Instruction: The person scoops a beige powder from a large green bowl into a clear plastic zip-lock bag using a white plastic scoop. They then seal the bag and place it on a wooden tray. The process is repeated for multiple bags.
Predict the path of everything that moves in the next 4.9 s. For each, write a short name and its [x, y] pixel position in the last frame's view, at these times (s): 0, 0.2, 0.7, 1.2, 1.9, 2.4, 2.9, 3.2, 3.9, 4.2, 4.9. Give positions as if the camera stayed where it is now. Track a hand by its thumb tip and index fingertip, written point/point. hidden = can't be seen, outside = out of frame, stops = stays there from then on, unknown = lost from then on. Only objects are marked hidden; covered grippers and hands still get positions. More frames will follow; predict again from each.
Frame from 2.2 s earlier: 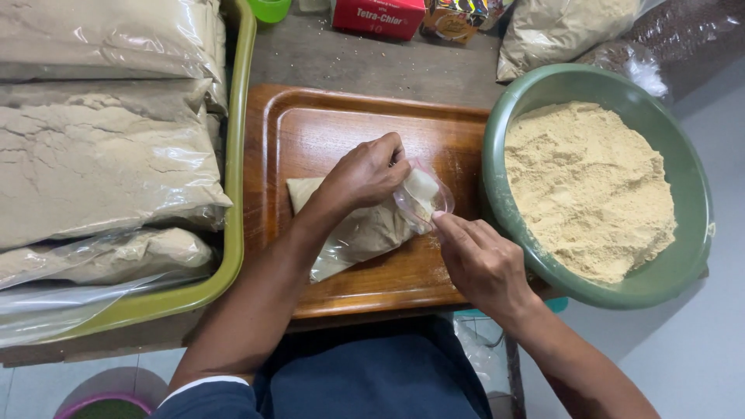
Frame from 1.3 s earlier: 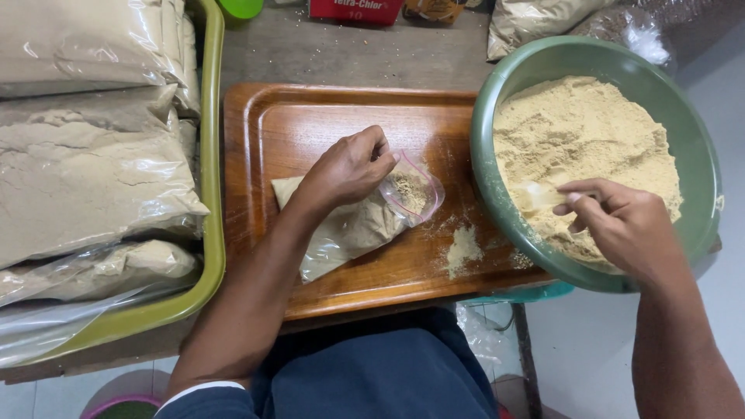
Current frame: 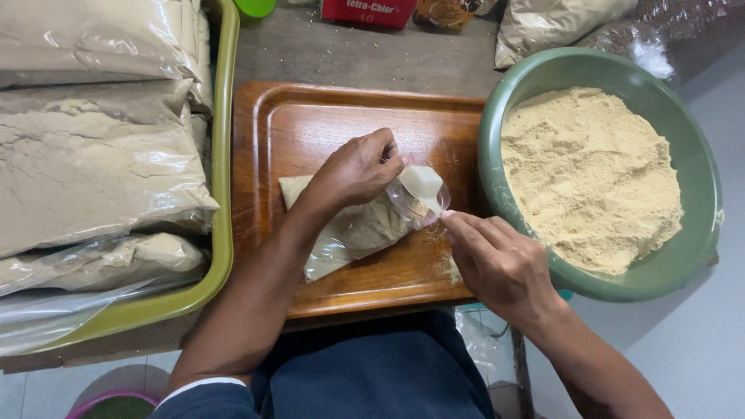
white plastic scoop: [426, 189] [465, 183] [543, 198] stops
small zip-lock bag of powder: [361, 221] [360, 220] [359, 218] [364, 216] [357, 201] [353, 179] [351, 193] [345, 192] [351, 194] [363, 205] [363, 201]
left hand: [401, 165]/[393, 171] [400, 163]/[390, 169] [402, 154]/[388, 163] [416, 134]/[408, 163] [372, 128]/[369, 135] [328, 97]/[334, 112] [344, 97]/[357, 118] [326, 88]/[355, 111] [346, 104]/[360, 121] [359, 120]/[380, 123] [350, 128]/[358, 130]
right hand: [453, 233]/[441, 220] [495, 246]/[485, 224] [466, 271]/[471, 230] [435, 213]/[436, 221] [417, 167]/[419, 176] [413, 127]/[405, 123] [404, 136]/[397, 133] [405, 134]/[396, 133] [412, 130]/[398, 121] [420, 120]/[400, 122] [428, 119]/[404, 119]

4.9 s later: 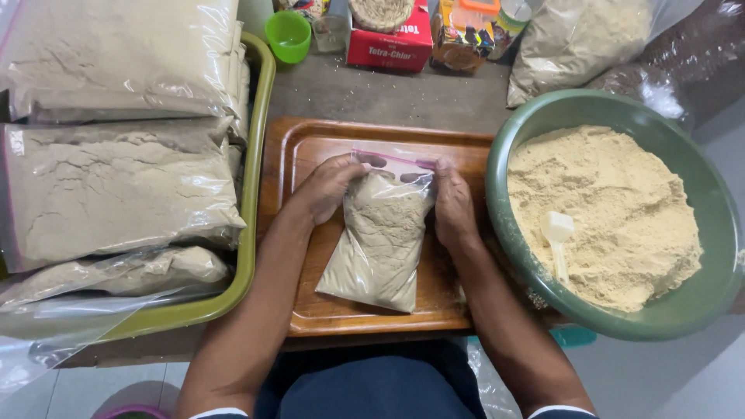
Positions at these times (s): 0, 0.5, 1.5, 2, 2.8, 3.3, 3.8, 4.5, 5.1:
left hand: [370, 166]/[377, 167] [366, 170]/[378, 142] [368, 168]/[374, 155] stops
right hand: [442, 159]/[420, 158] [432, 159]/[419, 153] [433, 160]/[425, 164] [440, 160]/[436, 164] [438, 163]/[437, 168] [436, 162]/[434, 167] [431, 162]/[430, 166] [430, 163]/[428, 167] [425, 164]/[425, 168]

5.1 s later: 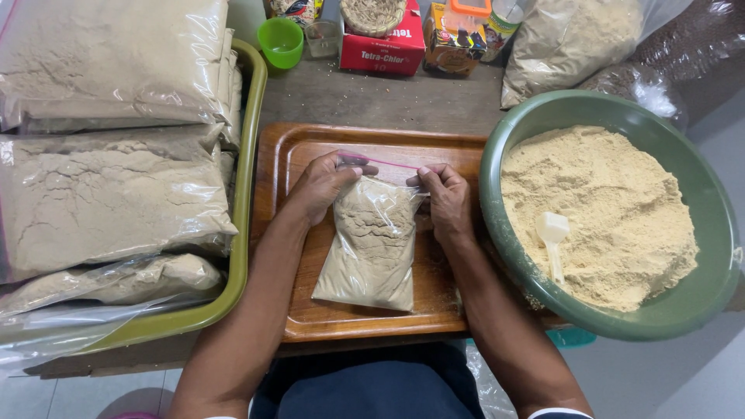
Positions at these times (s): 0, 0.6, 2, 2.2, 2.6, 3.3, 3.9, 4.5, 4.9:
right hand: [421, 169]/[421, 173] [415, 168]/[412, 170] [404, 165]/[404, 168] [405, 164]/[404, 167] [404, 169]/[404, 169] [401, 168]/[402, 163] [401, 168]/[413, 148] [394, 169]/[410, 142] [394, 167]/[411, 138]

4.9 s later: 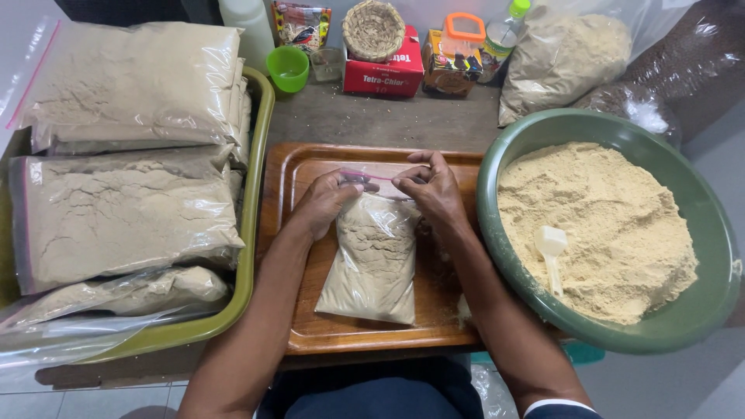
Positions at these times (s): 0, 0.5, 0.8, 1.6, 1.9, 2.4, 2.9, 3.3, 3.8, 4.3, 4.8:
small zip-lock bag of powder: [372, 250] [373, 252] [374, 251] [375, 249] [373, 250] [372, 244] [371, 239] [372, 226] [366, 263] [369, 294] [373, 295]
left hand: [367, 189]/[369, 180] [365, 188]/[369, 178] [367, 189]/[370, 179] [366, 186]/[372, 178] [371, 183]/[372, 177] [359, 171]/[365, 171] [352, 166]/[355, 175] [353, 149]/[355, 159] [376, 185]/[377, 189] [421, 239]/[422, 242] [423, 246]/[426, 249]
right hand: [394, 184]/[410, 156] [393, 184]/[409, 157] [392, 185]/[407, 152] [403, 182]/[420, 157] [399, 185]/[417, 156] [405, 181]/[423, 154] [421, 175]/[439, 155] [401, 183]/[404, 183] [409, 240]/[411, 238] [443, 281]/[438, 275] [441, 279]/[436, 277]

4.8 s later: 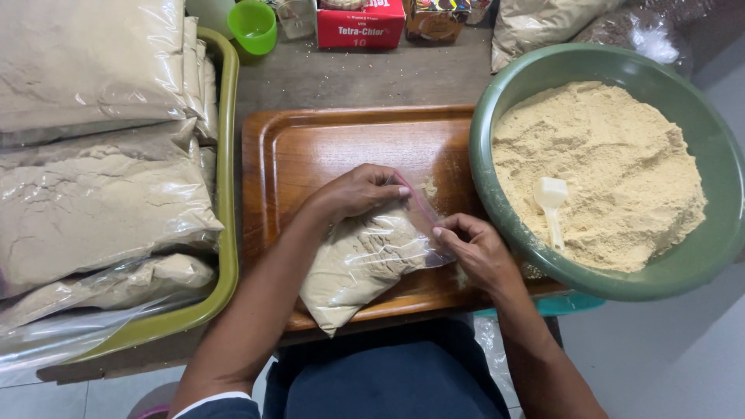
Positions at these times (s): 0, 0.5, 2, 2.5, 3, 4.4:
right hand: [435, 231]/[430, 229] [429, 222]/[429, 225] [425, 213]/[422, 213] [421, 213]/[420, 212] [421, 208]/[423, 210] [415, 205]/[416, 206]

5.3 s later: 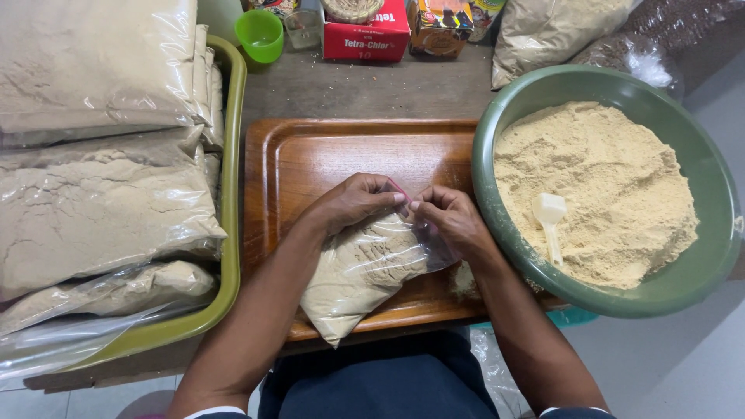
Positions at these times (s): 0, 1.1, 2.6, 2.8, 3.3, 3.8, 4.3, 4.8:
left hand: [411, 202]/[414, 201] [406, 188]/[405, 196] [404, 191]/[403, 199] [401, 193]/[400, 200] [407, 203]/[403, 196] [404, 203]/[404, 197] [401, 195]/[399, 195] [389, 177]/[393, 178]

